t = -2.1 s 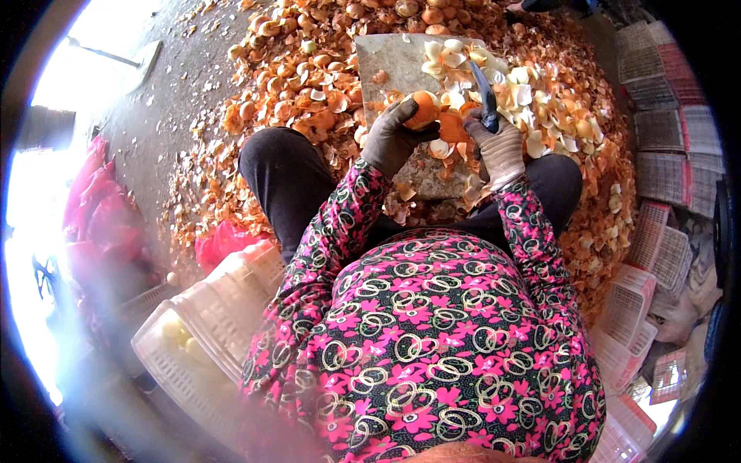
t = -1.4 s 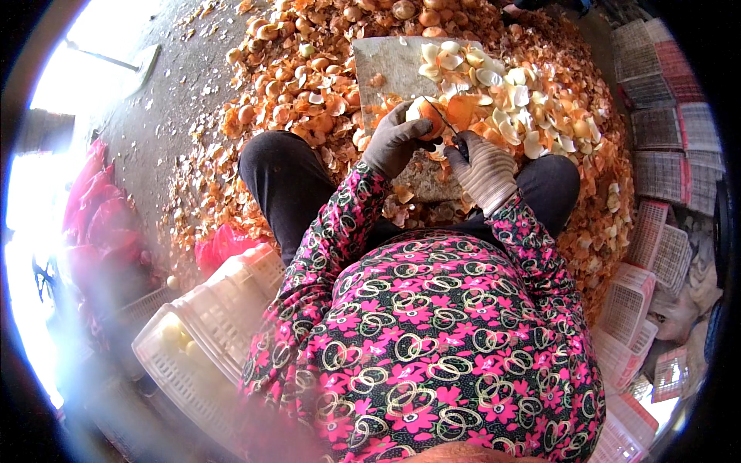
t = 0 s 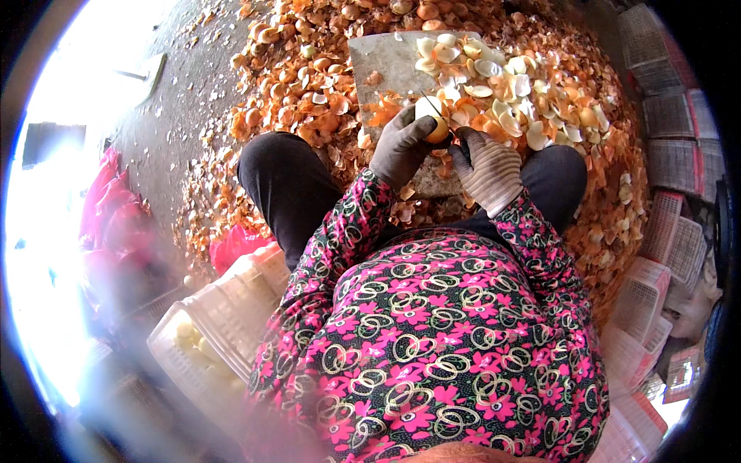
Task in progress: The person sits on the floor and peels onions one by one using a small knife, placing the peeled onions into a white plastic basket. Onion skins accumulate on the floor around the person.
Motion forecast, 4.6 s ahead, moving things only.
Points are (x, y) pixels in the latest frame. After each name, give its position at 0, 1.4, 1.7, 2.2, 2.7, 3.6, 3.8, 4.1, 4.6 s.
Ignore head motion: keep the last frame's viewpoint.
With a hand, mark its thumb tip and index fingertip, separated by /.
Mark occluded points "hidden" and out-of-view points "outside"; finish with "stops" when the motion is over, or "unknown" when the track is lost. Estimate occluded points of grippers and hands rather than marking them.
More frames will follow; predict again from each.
small curved knife: (447, 125) (499, 90) (507, 97) (466, 154) (501, 121) (495, 106) (500, 100) (470, 117) (485, 102)
onion: (432, 120) (452, 139) (442, 133) (438, 137) (438, 134) (441, 137) (440, 134) (441, 139) (443, 133)
left hand: (427, 118)/(439, 106) (452, 154)/(456, 120) (447, 146)/(447, 118) (448, 146)/(442, 124) (446, 149)/(443, 120) (438, 138)/(445, 123) (440, 138)/(445, 123) (445, 146)/(447, 128) (439, 128)/(445, 116)
right hand: (457, 149)/(466, 131) (474, 114)/(481, 121) (491, 124)/(491, 120) (467, 163)/(480, 153) (480, 144)/(485, 142) (477, 128)/(474, 135) (479, 123)/(480, 123) (459, 144)/(466, 144) (471, 136)/(470, 134)

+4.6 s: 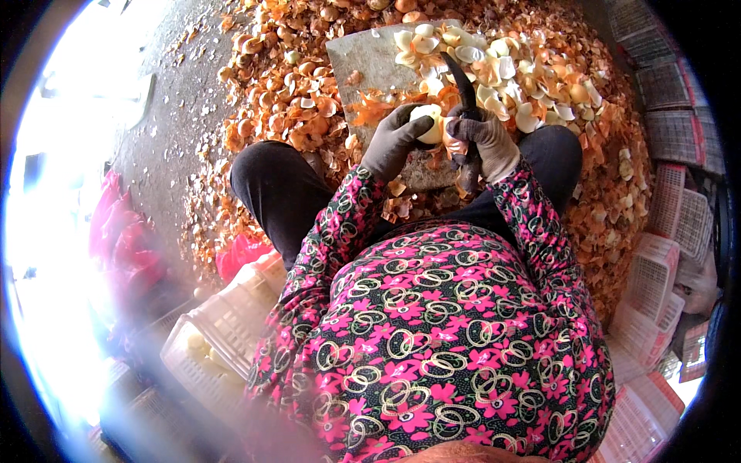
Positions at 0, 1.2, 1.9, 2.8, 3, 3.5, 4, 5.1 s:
small curved knife: (465, 88) (467, 89) (465, 140) (499, 90) (469, 109) (451, 124) (432, 101) (426, 116)
onion: (428, 124) (430, 134) (431, 131) (422, 124) (401, 125) (185, 384) hidden hidden
left hand: (423, 119)/(430, 106) (427, 130)/(435, 109) (429, 126)/(433, 115) (398, 123)/(433, 109) (377, 122)/(409, 105) (189, 368)/(168, 382) (225, 122)/(221, 122) (306, 125)/(301, 131)
right hand: (455, 124)/(454, 122) (455, 113)/(464, 122) (464, 152)/(472, 136) (486, 108)/(497, 111) (460, 131)/(466, 135) (449, 142)/(452, 143) (432, 124)/(436, 122) (426, 142)/(430, 143)

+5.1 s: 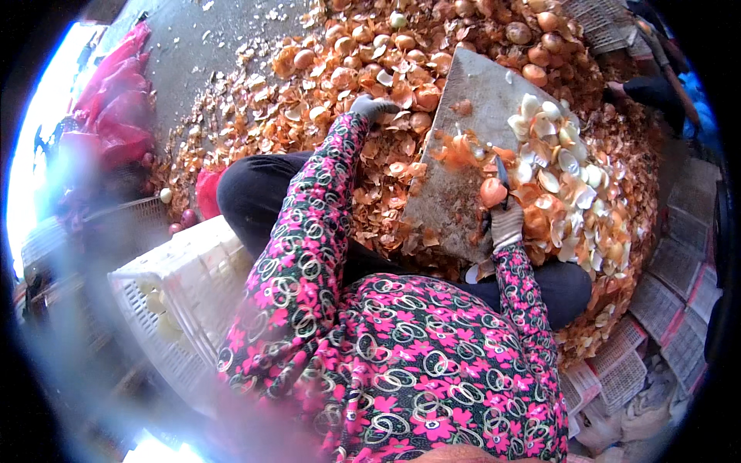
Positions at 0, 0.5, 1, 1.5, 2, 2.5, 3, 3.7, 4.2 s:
small curved knife: (502, 176) (534, 173) (469, 176) (457, 196) (469, 187) (482, 177) (495, 168) (461, 197) hidden
onion: hidden (440, 169) (438, 169) (441, 170) (441, 172) (454, 174) (472, 177) (448, 175) (448, 175)
left hand: (399, 109)/(386, 107) (448, 189)/(435, 153) (443, 190)/(436, 146) (447, 191)/(433, 157) (446, 194)/(437, 155) (456, 188)/(456, 168) (467, 198)/(475, 157) (450, 192)/(441, 161) (452, 193)/(441, 164)
right hand: (490, 196)/(490, 197) (506, 185)/(507, 181) (459, 193)/(469, 188) (451, 206)/(461, 198) (450, 209)/(457, 195) (463, 200)/(470, 194) (474, 183)/(479, 181) (455, 206)/(466, 202) (457, 209)/(463, 197)

